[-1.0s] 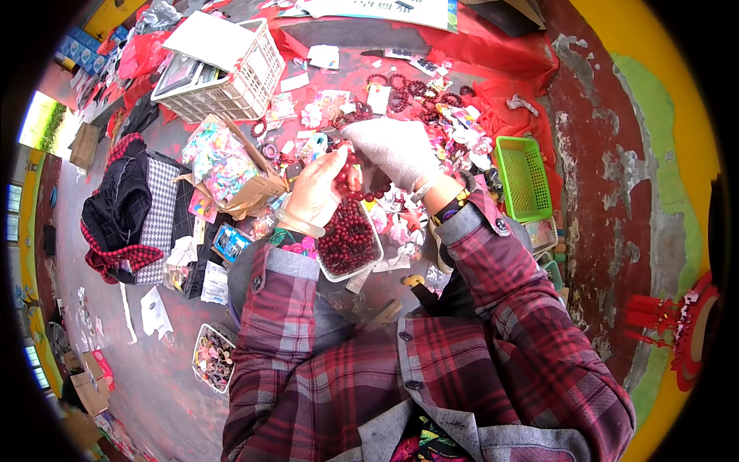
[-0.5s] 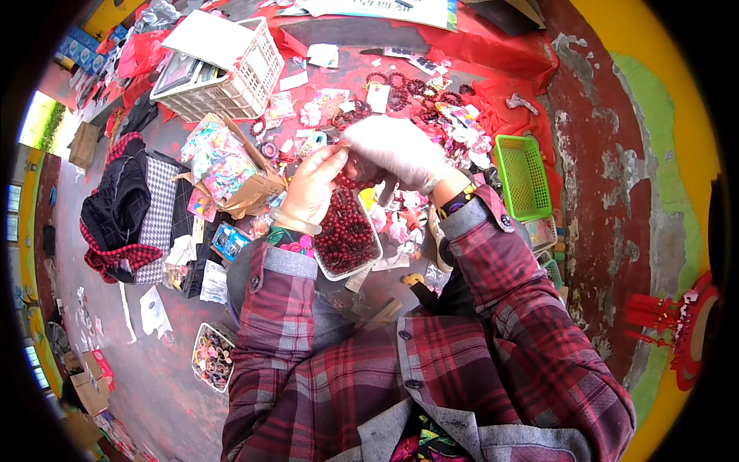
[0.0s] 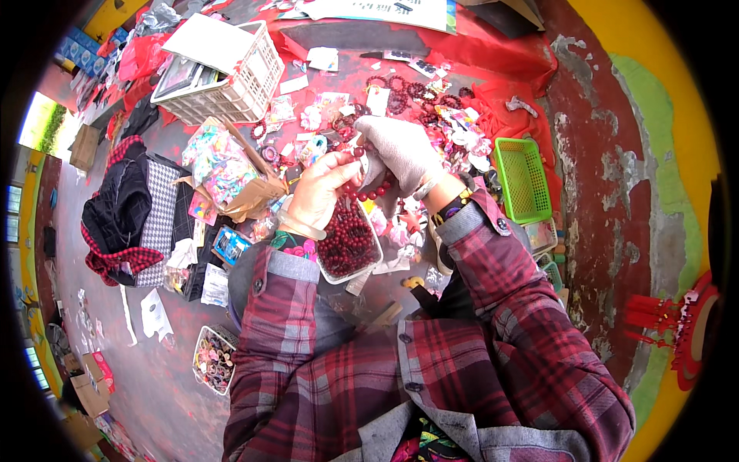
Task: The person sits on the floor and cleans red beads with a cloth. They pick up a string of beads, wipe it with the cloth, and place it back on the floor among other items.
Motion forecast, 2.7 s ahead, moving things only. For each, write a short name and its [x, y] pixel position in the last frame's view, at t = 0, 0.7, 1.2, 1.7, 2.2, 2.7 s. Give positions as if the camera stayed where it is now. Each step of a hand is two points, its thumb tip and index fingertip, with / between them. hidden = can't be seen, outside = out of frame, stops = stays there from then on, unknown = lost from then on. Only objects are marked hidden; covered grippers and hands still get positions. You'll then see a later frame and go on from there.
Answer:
red bead bracelet: [363, 174] [352, 188] [362, 177] [356, 188] [361, 173] [353, 181]
left hand: [347, 163]/[354, 161] [332, 157]/[351, 174] stops
right hand: [363, 136]/[364, 140] [350, 146]/[357, 168] [362, 138]/[362, 156] [361, 167]/[365, 161] [362, 129]/[363, 140] [347, 145]/[353, 156]

